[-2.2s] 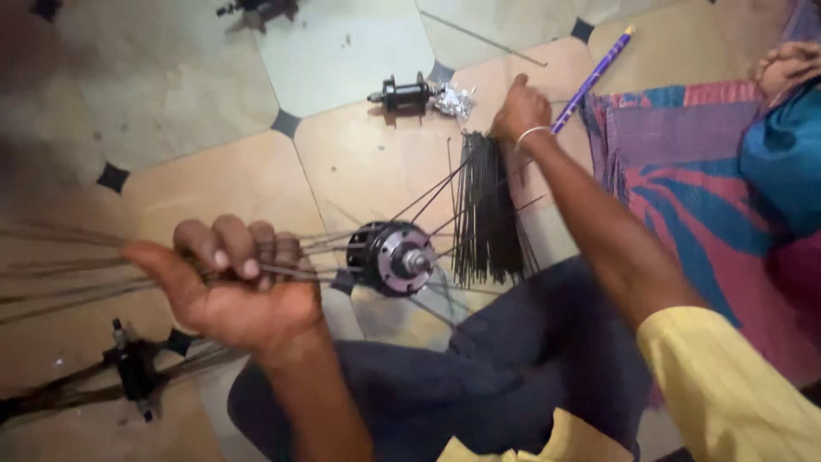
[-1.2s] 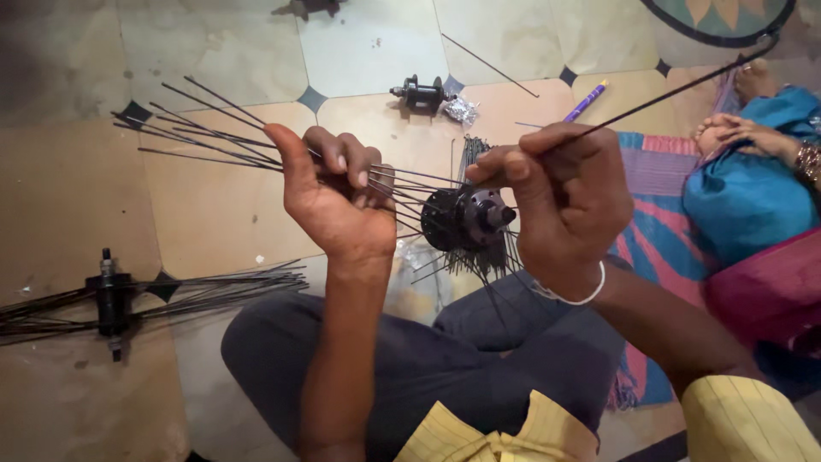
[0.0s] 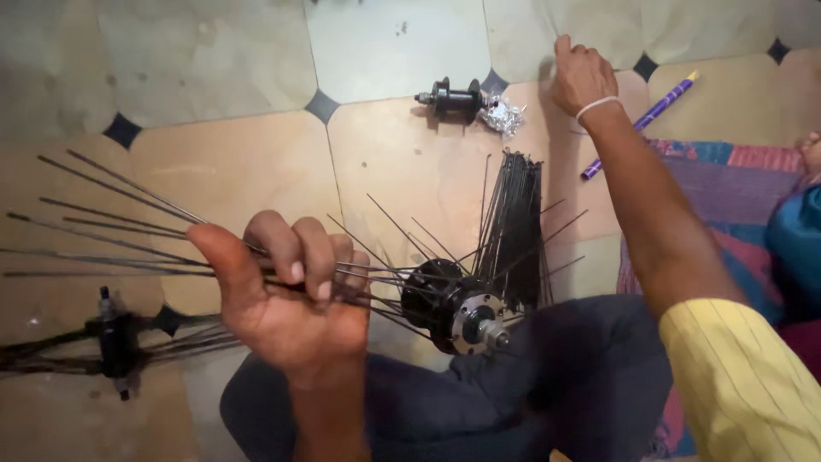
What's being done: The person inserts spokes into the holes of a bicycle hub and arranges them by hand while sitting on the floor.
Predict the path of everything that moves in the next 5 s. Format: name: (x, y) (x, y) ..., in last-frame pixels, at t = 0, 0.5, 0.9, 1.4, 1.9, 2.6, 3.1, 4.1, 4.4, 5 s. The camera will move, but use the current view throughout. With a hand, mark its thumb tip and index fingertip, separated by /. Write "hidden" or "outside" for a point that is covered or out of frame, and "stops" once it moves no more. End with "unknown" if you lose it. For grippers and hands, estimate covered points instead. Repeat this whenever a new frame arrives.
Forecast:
black bicycle hub with spokes: (452, 308) (476, 344) (480, 376) (479, 385) (478, 384) (471, 403) (491, 391) (497, 402) (485, 390) outside
single black spoke: (555, 28) (597, 111) (683, 280) (651, 352) (550, 306) hidden hidden hidden hidden hidden
single black spoke: hidden hidden hidden hidden hidden (550, 230) (535, 214) (572, 422) hidden hidden
left hand: (190, 237)/(289, 283) (240, 267)/(335, 298) (264, 266)/(350, 299) (260, 269)/(349, 302) (255, 255)/(340, 297) (240, 252)/(328, 327) (236, 283)/(330, 350) (236, 288)/(336, 363) (221, 284)/(323, 351) unknown
right hand: (567, 72)/(571, 52) (773, 118)/(795, 18) outside outside/(759, 405) (660, 305)/(696, 243) (567, 219)/(567, 201) (528, 217)/(542, 204) (592, 440)/(632, 438) (599, 340)/(591, 316) (655, 300)/(662, 289)

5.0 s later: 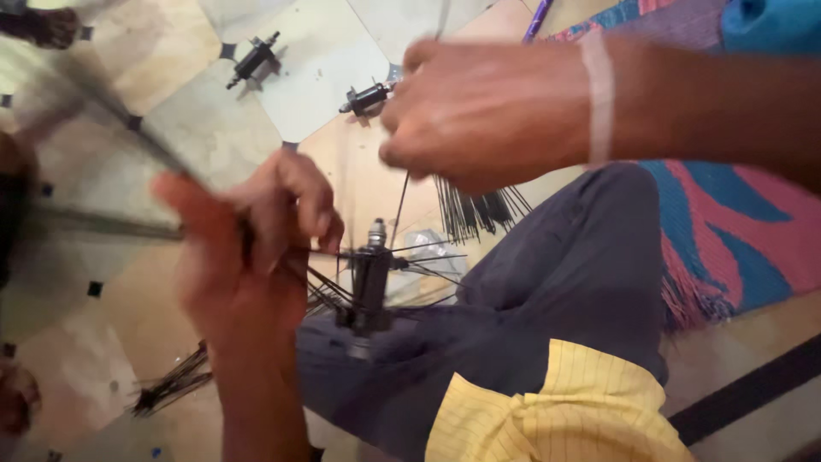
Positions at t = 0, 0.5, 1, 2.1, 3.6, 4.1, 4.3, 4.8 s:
black bicycle hub with spokes: (369, 287) (389, 272) (418, 286) (398, 290) (410, 278) (400, 299) (397, 293) (405, 288)
left hand: (148, 205)/(259, 278) (157, 84)/(289, 159) (318, 150)/(374, 199) (412, 195)/(400, 225) (359, 220)/(354, 205) (349, 258)/(352, 248) (345, 263)/(345, 256) (344, 238)/(344, 226)
right hand: (443, 163)/(445, 154) (526, 89)/(495, 69) (463, 151)/(442, 59) (552, 128)/(532, 112) (433, 133)/(411, 129) (429, 253)/(400, 225) (438, 257)/(413, 243) (445, 147)/(426, 150)

